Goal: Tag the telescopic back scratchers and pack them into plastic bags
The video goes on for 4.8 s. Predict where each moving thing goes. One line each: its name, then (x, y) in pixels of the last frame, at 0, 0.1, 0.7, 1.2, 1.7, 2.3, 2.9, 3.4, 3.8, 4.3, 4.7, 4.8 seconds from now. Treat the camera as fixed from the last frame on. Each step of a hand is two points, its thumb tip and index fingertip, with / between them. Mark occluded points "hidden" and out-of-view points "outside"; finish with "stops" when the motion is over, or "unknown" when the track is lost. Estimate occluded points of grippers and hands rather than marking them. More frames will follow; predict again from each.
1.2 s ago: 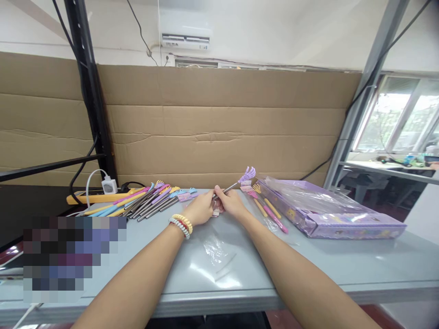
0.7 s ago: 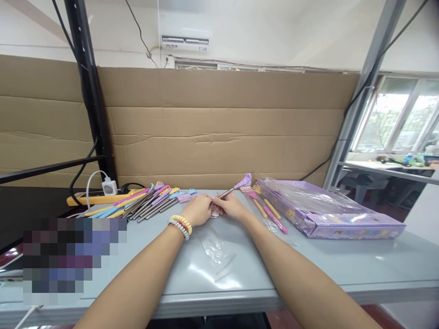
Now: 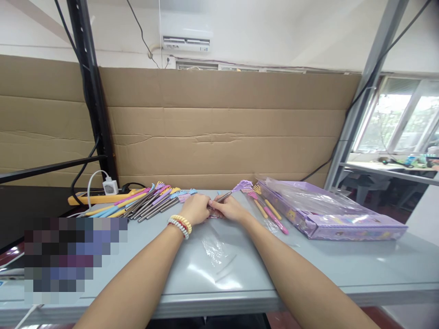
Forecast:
purple telescopic back scratcher: (228, 194) (228, 193) (228, 194) (228, 191) (231, 181) (222, 189) (219, 192) (219, 195) (217, 198) stops
left hand: (212, 210)/(209, 212) (211, 210)/(209, 212) (213, 213)/(209, 214) (213, 206)/(211, 206) (219, 200)/(213, 201) (216, 202)/(213, 206) (217, 207)/(213, 211) (217, 208)/(214, 210) (216, 206)/(214, 190) (211, 202)/(208, 187) stops
right hand: (209, 201)/(216, 212) (209, 201)/(216, 212) (210, 205)/(215, 213) (211, 197)/(215, 205) (221, 183)/(222, 190) (221, 193)/(224, 200) (219, 196)/(217, 192) (221, 201)/(216, 196) (218, 202)/(213, 198) (216, 203)/(212, 200) stops

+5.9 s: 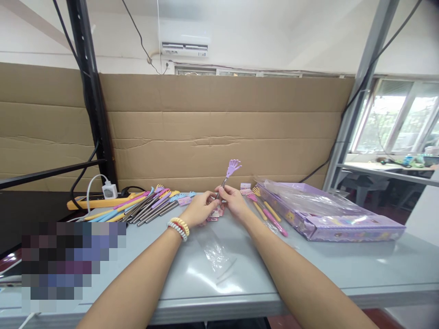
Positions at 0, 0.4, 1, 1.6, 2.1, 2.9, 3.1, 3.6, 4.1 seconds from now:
purple telescopic back scratcher: (224, 184) (175, 178) hidden hidden hidden hidden hidden hidden hidden
pink telescopic back scratcher: (268, 215) (268, 215) (268, 215) (268, 215) (268, 215) (268, 215) (268, 215) (257, 203) (253, 203)
clear plastic bag with pink header: (267, 215) (267, 215) (267, 215) (267, 215) (267, 215) (267, 215) (267, 215) (256, 202) (252, 202)
left hand: (218, 200)/(218, 200) (174, 183)/(175, 182) (156, 199)/(150, 198) (165, 193)/(162, 192) (176, 195)/(176, 195) (189, 203)/(185, 200) (194, 205)/(189, 202) (195, 209)/(190, 202) (195, 210)/(190, 202)
right hand: (218, 188)/(215, 192) (212, 197)/(212, 199) (209, 205)/(209, 208) (209, 209)/(210, 211) (223, 208)/(223, 207) (229, 210)/(230, 207) (237, 202)/(240, 197) (248, 204)/(249, 200) (245, 204)/(248, 201)

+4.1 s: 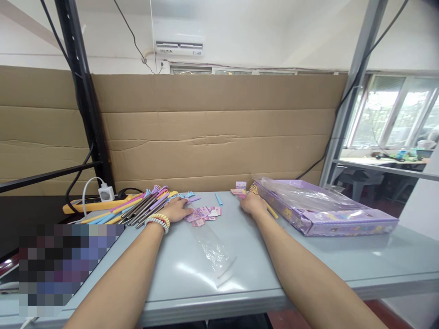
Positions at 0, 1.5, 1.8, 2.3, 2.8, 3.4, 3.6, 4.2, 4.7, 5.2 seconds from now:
pink telescopic back scratcher: (251, 201) hidden (237, 195) (238, 190) (227, 182) (217, 189) (216, 190) (181, 182) (183, 183) (186, 187)
clear plastic bag with pink header: (250, 200) hidden (239, 192) (240, 187) (232, 175) (215, 183) (213, 184) (171, 177) (174, 176) (173, 183)
left hand: (193, 210)/(189, 202) (221, 211)/(220, 213) (223, 213)/(226, 214) (221, 212)/(222, 212) (214, 203)/(215, 205) (228, 210)/(223, 213) (227, 208)/(221, 209) (204, 185)/(199, 188) (205, 184)/(201, 187) (181, 178)/(178, 182)

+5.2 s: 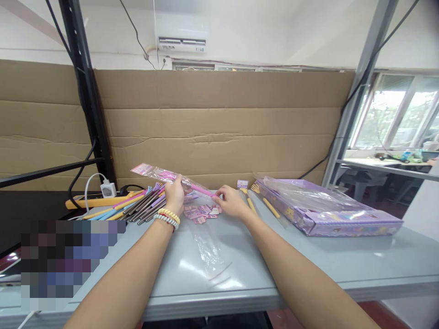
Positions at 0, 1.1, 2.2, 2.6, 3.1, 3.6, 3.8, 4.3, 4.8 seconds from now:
pink telescopic back scratcher: (188, 185) (197, 187) (213, 189) (229, 177) (228, 176) (229, 176) (229, 176) (240, 183) (234, 184)
clear plastic bag with pink header: (175, 180) (181, 183) (168, 182) (171, 181) (186, 193) (196, 201) (206, 207) (220, 214) (220, 214)
left hand: (183, 175)/(180, 180) (172, 172)/(183, 175) (157, 177)/(163, 177) (159, 182)/(163, 181) (186, 183)/(186, 187) (196, 194)/(191, 200) (199, 191)/(194, 198) (211, 187)/(214, 187) (214, 190)/(217, 193)
right hand: (214, 198)/(215, 200) (216, 201)/(220, 206) (225, 197)/(227, 200) (230, 187)/(237, 196) (227, 184)/(238, 192) (224, 185)/(237, 194) (223, 183)/(232, 196) (218, 187)/(221, 195) (218, 182)/(221, 192)

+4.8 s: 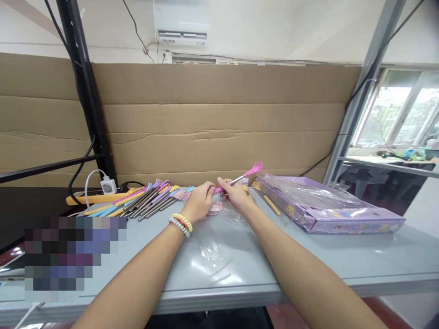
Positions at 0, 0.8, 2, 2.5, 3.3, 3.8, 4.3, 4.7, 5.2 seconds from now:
pink telescopic back scratcher: (235, 181) (231, 185) (286, 190) (296, 179) (212, 179) (213, 185) (228, 182) (231, 182) (235, 186)
left hand: (214, 187)/(218, 190) (223, 192)/(222, 202) (172, 185)/(172, 197) (170, 184)/(173, 195) (173, 182)/(174, 194) (199, 178)/(194, 194) (215, 187)/(216, 184) (219, 192)/(218, 197) (235, 204)/(231, 203)
right hand: (219, 179)/(221, 189) (248, 164)/(239, 187) unknown

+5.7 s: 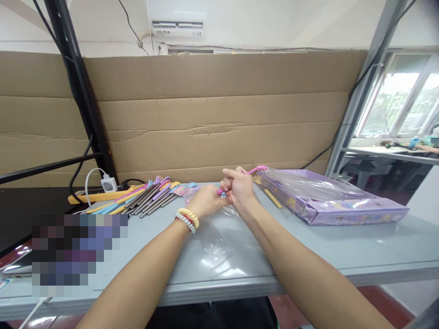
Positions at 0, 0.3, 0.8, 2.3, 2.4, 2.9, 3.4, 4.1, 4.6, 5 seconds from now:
pink telescopic back scratcher: (237, 181) (236, 181) (226, 172) (232, 169) (232, 169) (243, 176) (244, 167) (245, 182) (230, 163) (211, 177)
left hand: (232, 199)/(216, 204) (233, 199)/(220, 204) (233, 204)/(228, 186) (237, 200)/(222, 194) (236, 202)/(223, 187) (232, 196)/(217, 203) (234, 203)/(222, 186) (211, 192)/(198, 198) (195, 176)/(197, 181) (203, 187)/(210, 188)
right hand: (223, 169)/(241, 179) (224, 169)/(243, 179) (216, 177)/(226, 172) (224, 174)/(232, 168) (218, 180)/(227, 174) (226, 171)/(245, 181) (218, 179)/(228, 181) (208, 185)/(221, 196) (218, 172)/(229, 185) (209, 183)/(219, 193)

